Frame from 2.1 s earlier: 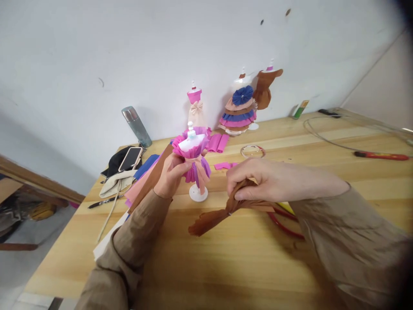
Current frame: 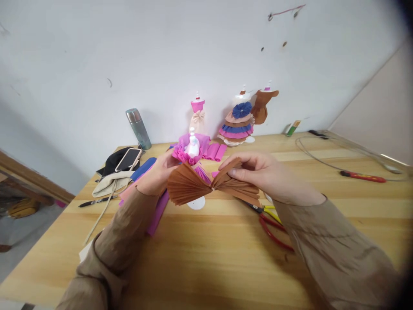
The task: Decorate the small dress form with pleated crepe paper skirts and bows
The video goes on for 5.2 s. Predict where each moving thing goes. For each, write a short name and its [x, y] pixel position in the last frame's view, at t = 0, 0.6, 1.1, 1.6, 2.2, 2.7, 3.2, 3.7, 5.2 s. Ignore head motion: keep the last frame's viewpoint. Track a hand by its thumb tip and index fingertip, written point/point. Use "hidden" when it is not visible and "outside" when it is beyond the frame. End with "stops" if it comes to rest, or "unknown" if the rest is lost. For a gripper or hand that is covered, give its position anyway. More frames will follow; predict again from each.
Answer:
brown pleated crepe paper fan: [212, 186] [227, 189] [221, 205] [211, 223] [215, 221] [215, 226] [217, 227] [209, 215] [215, 220]
left hand: [195, 165]/[196, 148] [261, 236]/[267, 243] [235, 207]/[230, 223] [235, 243]/[228, 235] [219, 234]/[215, 226] [220, 235]/[214, 233] [219, 234]/[214, 232] [207, 222]/[203, 224] [217, 233]/[212, 231]
right hand: [225, 174]/[219, 174] [246, 173]/[235, 178] [242, 209]/[229, 200] [229, 229]/[220, 235] [224, 228]/[219, 234] [221, 222]/[221, 224] [218, 220]/[221, 216] [218, 220]/[228, 222] [223, 217]/[224, 218]

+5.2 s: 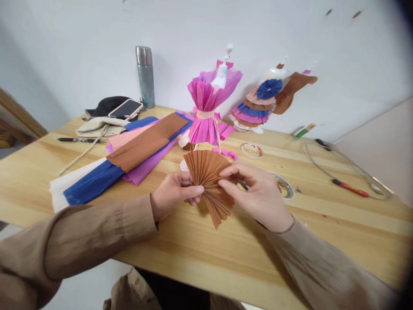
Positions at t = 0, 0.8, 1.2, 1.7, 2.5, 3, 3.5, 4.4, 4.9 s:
brown pleated crepe paper fan: [210, 180] [207, 173] [202, 164] [203, 165] [206, 171] [208, 173] [210, 177] [215, 179] [213, 184]
left hand: [212, 189]/[203, 191] [205, 178]/[195, 187] [196, 170]/[187, 176] [200, 175]/[192, 180] [203, 179]/[198, 182] [204, 179]/[194, 186] [207, 187]/[197, 193] [201, 172]/[200, 181] [212, 195]/[203, 195]
right hand: [221, 179]/[221, 180] [220, 185]/[220, 177] [213, 189]/[235, 146] [211, 195]/[207, 194] [217, 179]/[228, 187] [213, 184]/[220, 189] [217, 181]/[217, 179] [220, 180]/[216, 178] [228, 176]/[213, 164]

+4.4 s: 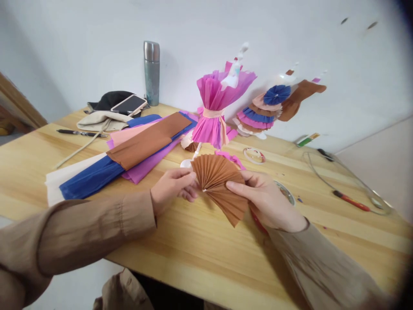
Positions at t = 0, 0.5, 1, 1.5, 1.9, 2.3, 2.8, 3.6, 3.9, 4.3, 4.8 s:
brown pleated crepe paper fan: [219, 183] [217, 188] [207, 177] [205, 176] [203, 175] [205, 186] [205, 184] [193, 174] [183, 154] [173, 142] [185, 144]
left hand: [205, 175]/[202, 183] [215, 200]/[204, 198] [215, 195]/[206, 189] [212, 190]/[204, 185] [211, 190]/[205, 188] [212, 208]/[209, 198] [216, 209]/[212, 195] [210, 187]/[201, 188] [195, 160]/[193, 169] [182, 155]/[188, 163] [197, 154]/[192, 161]
right hand: [224, 184]/[219, 182] [234, 181]/[217, 168] [208, 187]/[216, 193] [211, 187]/[212, 179] [210, 189]/[210, 185] [199, 193]/[202, 187] unknown

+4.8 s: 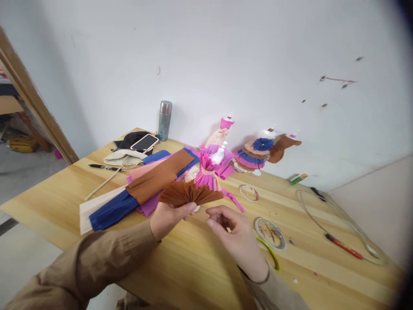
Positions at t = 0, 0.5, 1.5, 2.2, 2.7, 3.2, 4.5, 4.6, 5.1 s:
brown pleated crepe paper fan: [190, 194] [197, 201] [247, 213] [242, 206] [227, 186] [232, 196] [236, 185] [238, 185] [238, 205]
left hand: [198, 204]/[195, 207] [208, 210]/[209, 211] [252, 238]/[252, 247] [249, 225]/[243, 228] [234, 197]/[227, 213] [228, 203]/[236, 180] [245, 201]/[245, 217] [246, 205]/[244, 219] [241, 230]/[237, 234]
right hand: [206, 217]/[205, 216] [202, 209]/[206, 204] [252, 214]/[238, 206] [255, 197]/[240, 191] [273, 194]/[265, 206] [228, 201]/[234, 198] [272, 199]/[251, 197] [279, 200]/[246, 187] [251, 203]/[245, 181]

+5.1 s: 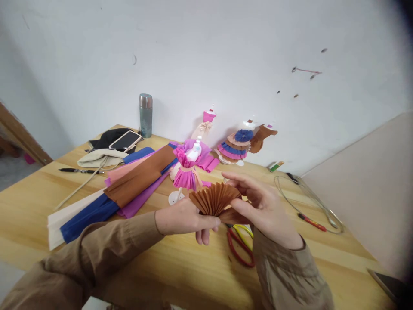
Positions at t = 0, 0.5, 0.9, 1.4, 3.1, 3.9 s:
brown pleated crepe paper fan: [216, 200] [224, 199] [226, 204] [231, 205] [272, 176] [234, 166]
left hand: [220, 224]/[216, 229] [228, 207]/[220, 211] [231, 210]/[218, 221] [230, 210]/[221, 221] unknown
right hand: [228, 197]/[223, 175] [227, 188]/[226, 193] [235, 190]/[229, 189] [252, 202]/[236, 187] [263, 178]/[269, 172] [236, 168]/[238, 165]

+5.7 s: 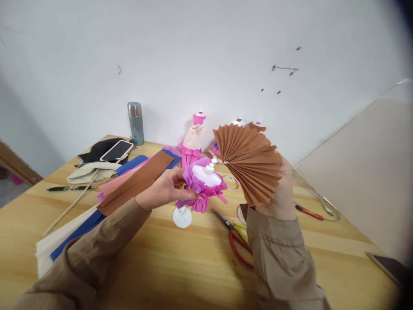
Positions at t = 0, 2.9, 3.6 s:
brown pleated crepe paper fan: [250, 161] hidden [223, 163]
left hand: [200, 198]/[197, 187] [205, 193]/[208, 171] [204, 189]/[204, 175]

